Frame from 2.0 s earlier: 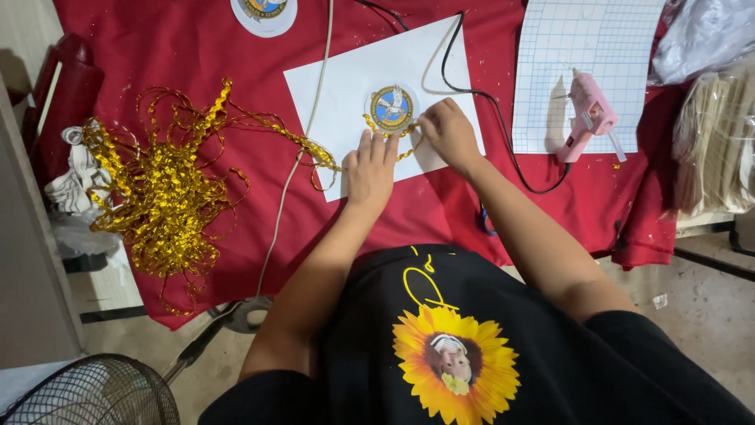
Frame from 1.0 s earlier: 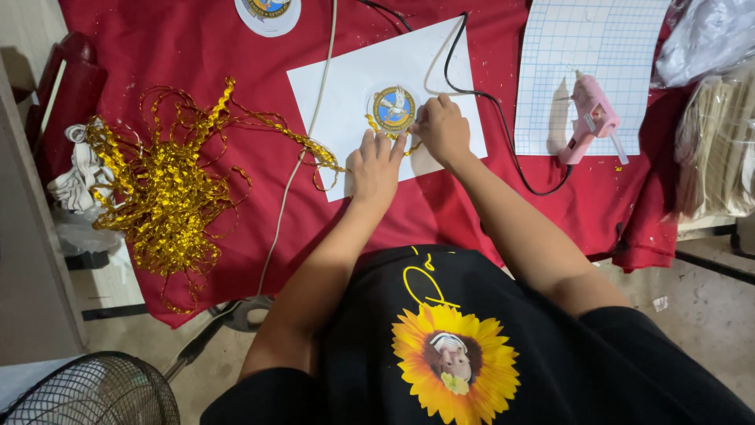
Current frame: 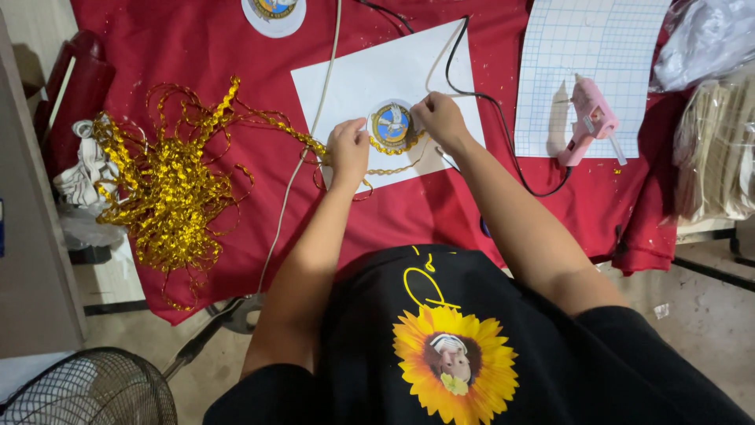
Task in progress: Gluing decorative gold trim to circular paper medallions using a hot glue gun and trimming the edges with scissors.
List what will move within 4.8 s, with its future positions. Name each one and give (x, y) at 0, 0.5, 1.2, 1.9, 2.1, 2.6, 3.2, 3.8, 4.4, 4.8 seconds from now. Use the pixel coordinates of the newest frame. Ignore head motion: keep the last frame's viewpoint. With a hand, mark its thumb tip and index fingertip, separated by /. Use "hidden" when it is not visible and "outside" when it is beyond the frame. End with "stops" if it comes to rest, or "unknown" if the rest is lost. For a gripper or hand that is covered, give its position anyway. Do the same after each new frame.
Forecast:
round paper medallion with dove emblem: (393, 124) (396, 111) (394, 93) (409, 108) (402, 108) (404, 106) (403, 105) (403, 108) stops
gold wavy trim strand: (394, 150) (394, 140) (404, 125) (397, 137) (393, 140) (391, 136) (389, 131) (389, 133) (394, 137) (394, 138)
left hand: (364, 132)/(363, 120) (376, 126)/(368, 114) (374, 107)/(366, 85) (351, 103)/(357, 106) (385, 130)/(385, 128) (406, 158)/(391, 145) (396, 141)/(392, 131) (396, 149)/(394, 147) (386, 118)/(378, 114) (386, 116)/(380, 112)
right hand: (417, 108)/(420, 114) (424, 120)/(427, 122) (416, 148)/(416, 154) (432, 111)/(429, 120) (425, 116)/(418, 122) (426, 118)/(419, 122) (425, 117)/(420, 124) (426, 117)/(423, 122) stops

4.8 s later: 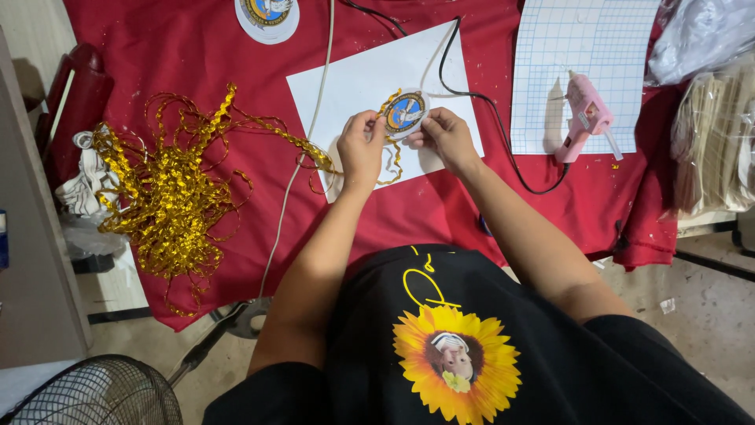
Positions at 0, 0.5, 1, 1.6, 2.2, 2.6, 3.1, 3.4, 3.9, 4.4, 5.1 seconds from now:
gold wavy trim strand: (390, 141) (389, 142) (388, 143) (387, 147) (387, 147) (387, 149) (392, 141) (381, 133) (382, 129) (381, 136) (376, 136)
pink hot glue gun: (586, 113) (586, 113) (586, 113) (586, 113) (586, 113) (586, 113) (586, 113) (586, 113) (597, 113) (596, 92) (426, 137)
left hand: (382, 119)/(376, 116) (375, 119)/(372, 115) (369, 121)/(367, 118) (369, 125)/(366, 122) (361, 122)/(366, 121) (365, 123)/(368, 125) (385, 139)/(382, 138) (390, 150)/(388, 148) (392, 150)/(395, 143) (382, 135)/(379, 132) (376, 133)/(373, 130)
right hand: (426, 118)/(419, 119) (426, 121)/(420, 122) (425, 120)/(420, 122) (424, 123)/(418, 126) (424, 122)/(419, 127) (422, 124)/(417, 128) (428, 119)/(424, 126) (443, 122)/(445, 122) (586, 132)/(598, 134) (578, 112)/(599, 106) (429, 152)/(429, 164)

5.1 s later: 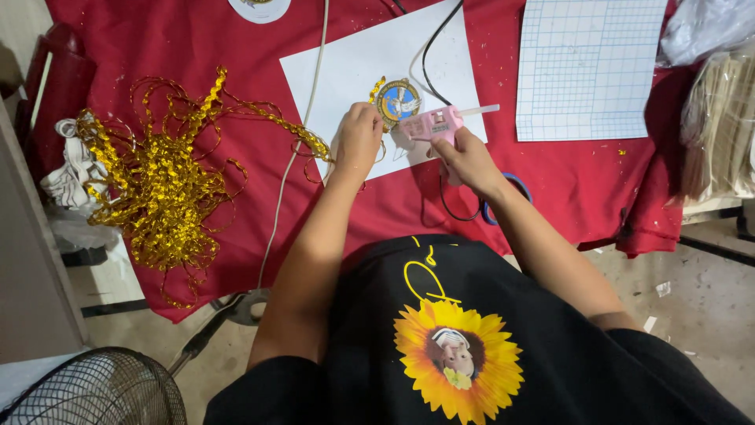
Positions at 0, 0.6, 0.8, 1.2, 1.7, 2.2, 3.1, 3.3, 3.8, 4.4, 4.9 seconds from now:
pink hot glue gun: (434, 125) (432, 123) (432, 123) (432, 123) (439, 124) (449, 124) (461, 118) (461, 116) (461, 114) (459, 114) (581, 92)
right hand: (436, 140)/(435, 153) (433, 136)/(433, 144) (433, 135)/(433, 143) (433, 134)/(434, 147) (439, 137)/(442, 149) (448, 137)/(452, 148) (461, 129)/(461, 144) (460, 128)/(463, 141) (460, 126)/(462, 133) (458, 130)/(463, 137) (561, 115)/(561, 113)

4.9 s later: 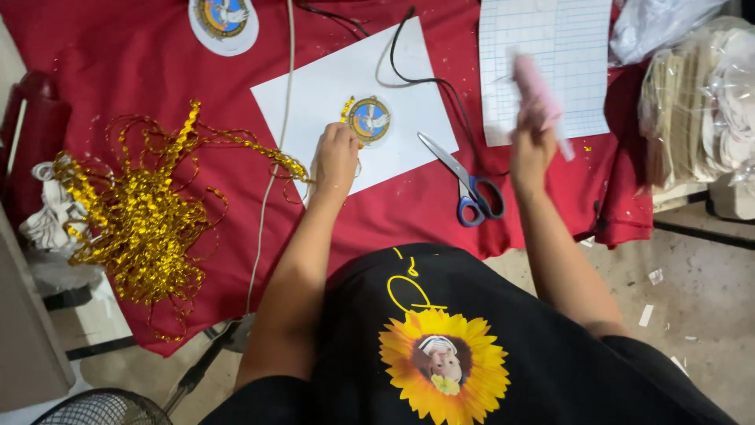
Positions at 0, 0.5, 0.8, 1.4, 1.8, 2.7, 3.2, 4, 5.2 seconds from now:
gold wavy trim strand: (353, 139) (356, 140) (358, 146) (361, 143) (372, 145) (372, 144) (370, 142) stops
pink hot glue gun: (537, 92) (562, 83) (554, 86) (569, 95) stops
left hand: (355, 137)/(352, 138) (363, 146)/(360, 141) (365, 151)/(357, 141) (354, 149)/(361, 154) (360, 160)/(362, 144) (360, 163)/(364, 146) (360, 162)/(364, 144) (361, 163)/(367, 143) (369, 159)/(376, 138)
right hand: (522, 115)/(523, 113) (566, 122)/(597, 114) (513, 142)/(515, 145) (366, 153)/(370, 162) (380, 158)/(377, 157) (388, 142)/(392, 140) (384, 140)/(393, 141) (382, 139)/(392, 140) (400, 129)/(400, 127)

